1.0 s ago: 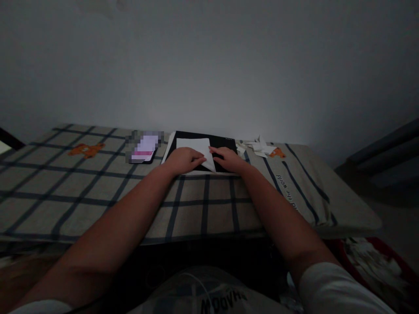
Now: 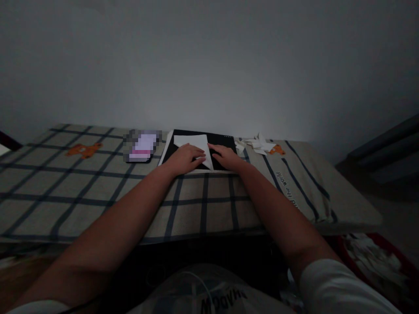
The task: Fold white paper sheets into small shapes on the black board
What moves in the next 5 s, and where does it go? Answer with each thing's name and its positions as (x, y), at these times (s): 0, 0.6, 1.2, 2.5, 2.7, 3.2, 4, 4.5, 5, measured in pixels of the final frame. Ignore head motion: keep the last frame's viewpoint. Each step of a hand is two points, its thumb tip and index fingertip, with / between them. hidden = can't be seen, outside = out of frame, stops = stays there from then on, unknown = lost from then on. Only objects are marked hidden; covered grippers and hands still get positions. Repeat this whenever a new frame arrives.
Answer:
right hand: (214, 155)/(206, 145) (215, 155)/(206, 146) (216, 154)/(208, 155) (216, 154)/(209, 138) (216, 154)/(208, 139) (213, 156)/(206, 144) (212, 152)/(206, 138) (211, 146)/(203, 135) (212, 154)/(206, 140)

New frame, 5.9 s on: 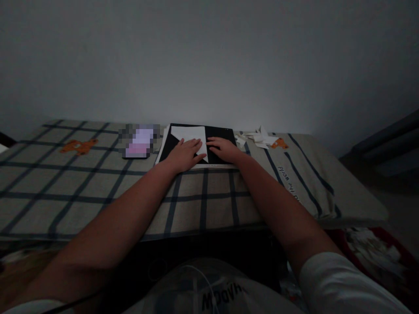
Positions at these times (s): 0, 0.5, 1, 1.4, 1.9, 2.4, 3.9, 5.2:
left hand: (205, 155)/(204, 143) (206, 157)/(204, 143) (206, 157)/(204, 144) (206, 157)/(204, 144) (208, 160)/(204, 144) (210, 162)/(205, 143) (206, 157)/(204, 144) (206, 157)/(204, 144)

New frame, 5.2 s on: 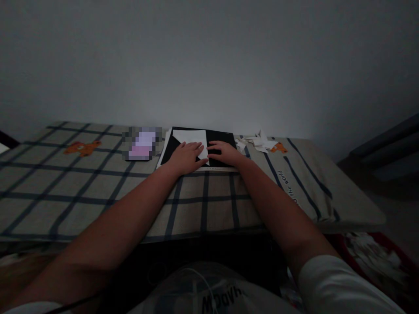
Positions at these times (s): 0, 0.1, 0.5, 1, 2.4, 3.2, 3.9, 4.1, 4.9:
right hand: (209, 156)/(205, 150) (209, 156)/(205, 150) (208, 154)/(204, 142) (206, 155)/(202, 145) (205, 156)/(202, 146) (206, 156)/(202, 146) (207, 153)/(205, 137) (206, 156)/(202, 145) unknown

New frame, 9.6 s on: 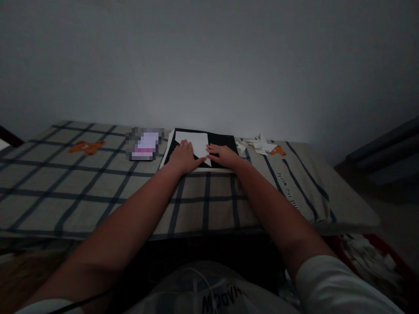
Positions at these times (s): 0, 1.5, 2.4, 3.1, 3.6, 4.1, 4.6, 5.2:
left hand: (206, 158)/(190, 143) (204, 158)/(193, 147) (202, 156)/(194, 156) (202, 155)/(189, 153) (201, 155)/(185, 147) (202, 155)/(181, 143) (193, 149)/(184, 147) (198, 154)/(198, 154)

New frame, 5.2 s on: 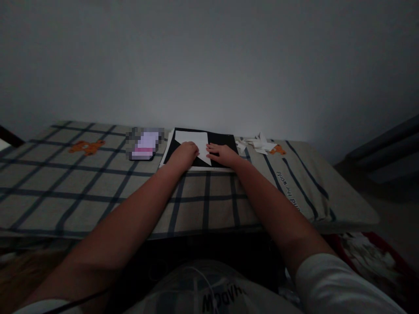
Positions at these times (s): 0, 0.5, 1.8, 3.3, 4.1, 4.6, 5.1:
left hand: (198, 153)/(197, 154) (207, 163)/(200, 154) (194, 151)/(198, 151) (186, 147)/(187, 146) (188, 148)/(183, 148) (188, 147)/(184, 148) (194, 150)/(189, 149)

